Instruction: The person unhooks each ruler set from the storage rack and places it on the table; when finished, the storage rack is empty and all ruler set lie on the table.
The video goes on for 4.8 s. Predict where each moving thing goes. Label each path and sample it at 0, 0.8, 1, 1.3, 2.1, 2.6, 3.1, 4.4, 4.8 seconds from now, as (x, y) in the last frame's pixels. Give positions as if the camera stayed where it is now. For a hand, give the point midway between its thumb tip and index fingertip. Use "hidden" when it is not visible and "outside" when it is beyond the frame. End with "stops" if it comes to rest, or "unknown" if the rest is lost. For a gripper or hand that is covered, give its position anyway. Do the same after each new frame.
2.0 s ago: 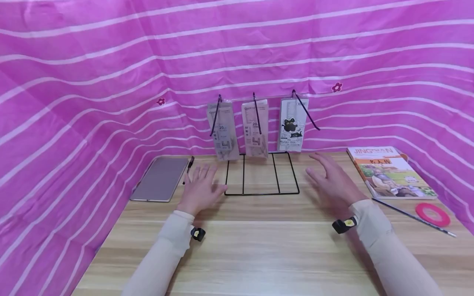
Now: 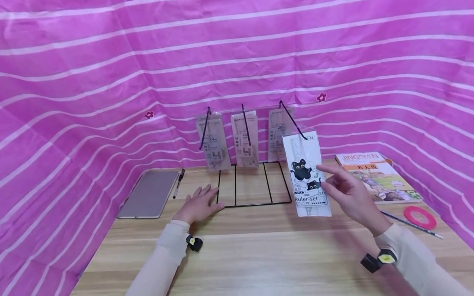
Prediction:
white ruler set with black cats: (307, 174) (345, 187) (340, 182) (337, 179) (334, 183) (331, 179) (326, 174) stops
clear ruler set with blue label: (280, 132) (280, 132) (280, 132) (280, 132) (280, 132) (280, 132) (280, 132) (283, 146) (296, 162)
right hand: (319, 176) (352, 181) (343, 175) (339, 172) (338, 174) (307, 169) (286, 160) (289, 146) (304, 160)

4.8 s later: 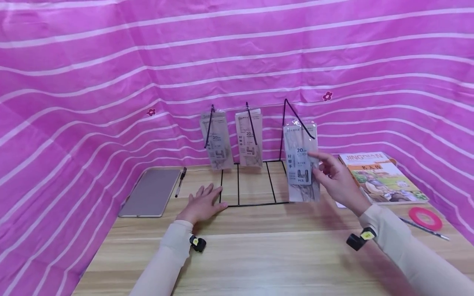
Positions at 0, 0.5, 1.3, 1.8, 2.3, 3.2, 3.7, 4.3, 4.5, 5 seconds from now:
clear ruler set with blue label: (302, 162) (314, 176) (337, 194) (322, 189) (312, 184) (309, 185) stops
right hand: (310, 160) (323, 175) (343, 188) (323, 178) (313, 177) (308, 180) (282, 181) (253, 159) (250, 156) (254, 156)

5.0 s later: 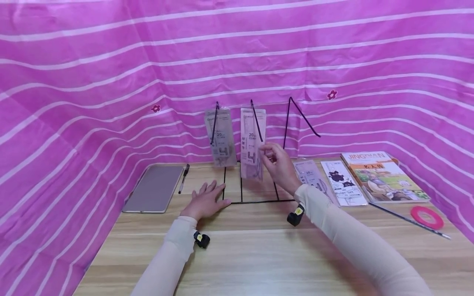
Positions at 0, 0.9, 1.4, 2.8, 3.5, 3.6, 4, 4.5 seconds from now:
pink ruler set: (253, 144) (266, 179) (277, 192) (336, 259) stops
right hand: (258, 153) (274, 182) (287, 196) (337, 250) (339, 244) (339, 243) (340, 234) (317, 199)

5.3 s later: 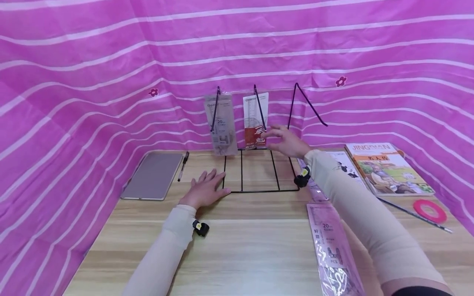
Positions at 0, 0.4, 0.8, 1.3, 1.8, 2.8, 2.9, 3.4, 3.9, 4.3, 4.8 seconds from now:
red and white ruler set: (256, 121) (255, 122) (260, 133) (273, 158) (287, 184) (292, 241) stops
right hand: (261, 142) (254, 134) (267, 137) (280, 154) (298, 180) (294, 227) (293, 229) (302, 205) (294, 184) (289, 180) (289, 181)

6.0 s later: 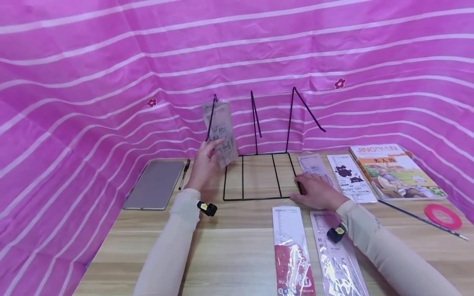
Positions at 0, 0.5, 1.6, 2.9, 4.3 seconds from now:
clear ruler set with gray label: (221, 136) (219, 153) (235, 234) (252, 251) (253, 251)
left hand: (218, 146) (212, 157) (223, 232) (242, 241) (216, 144)

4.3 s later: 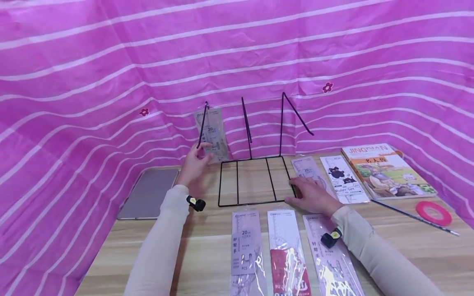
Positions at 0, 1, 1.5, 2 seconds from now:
clear ruler set with green label: (213, 136) (211, 186) (206, 240) (214, 252)
left hand: (209, 149) (194, 186) (184, 229) (198, 239)

